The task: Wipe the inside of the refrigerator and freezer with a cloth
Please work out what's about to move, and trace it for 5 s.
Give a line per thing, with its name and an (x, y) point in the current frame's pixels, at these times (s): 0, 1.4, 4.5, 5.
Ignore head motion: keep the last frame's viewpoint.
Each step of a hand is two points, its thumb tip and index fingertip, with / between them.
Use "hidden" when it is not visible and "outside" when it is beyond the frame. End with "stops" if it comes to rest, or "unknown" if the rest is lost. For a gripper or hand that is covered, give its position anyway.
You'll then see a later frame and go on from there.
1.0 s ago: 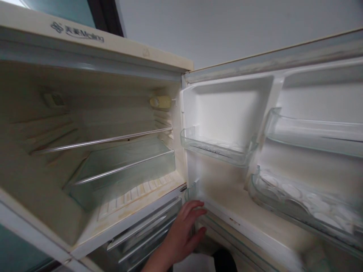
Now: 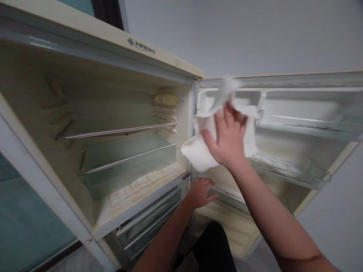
white cleaning cloth: (218, 132) (213, 137) (201, 110) (223, 120)
right hand: (201, 134)/(210, 115) (203, 140)/(198, 125) (213, 117)/(209, 105) (236, 95)/(232, 114)

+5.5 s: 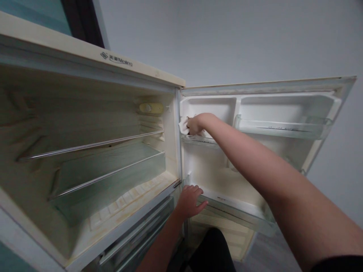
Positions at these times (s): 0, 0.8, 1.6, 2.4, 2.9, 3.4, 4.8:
white cleaning cloth: (185, 126) (196, 131) (231, 111) (228, 114) (227, 116) (241, 98) (240, 118)
right hand: (193, 136)/(193, 135) (208, 136)/(203, 137) (258, 114)/(251, 116) unknown

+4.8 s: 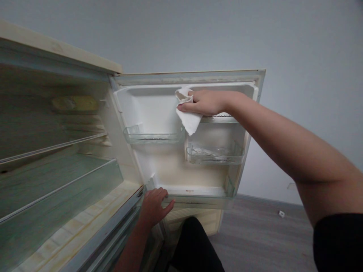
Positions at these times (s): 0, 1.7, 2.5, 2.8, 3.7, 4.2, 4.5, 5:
white cleaning cloth: (188, 110) (226, 98) (263, 101) (230, 132) (238, 131) (194, 144) (207, 148) (200, 148)
right hand: (178, 108)/(186, 110) (227, 92)/(227, 97) (261, 126)/(256, 115) (232, 134)/(224, 130) (256, 127)/(253, 123) (188, 153)/(187, 153) (210, 151)/(211, 158) (204, 148)/(202, 149)

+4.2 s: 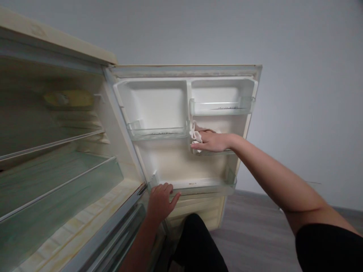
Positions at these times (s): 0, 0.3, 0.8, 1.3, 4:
white cleaning cloth: (197, 138) (209, 141) (202, 142) (199, 145) (172, 160)
left hand: (178, 193)/(172, 195) (178, 193)/(172, 195) (179, 192)/(172, 195) (179, 193)/(172, 195) (168, 202)/(161, 187)
right hand: (191, 147)/(190, 147) (213, 144)/(213, 152) (206, 142)/(203, 143) (204, 147)/(200, 146) (151, 168)/(149, 160)

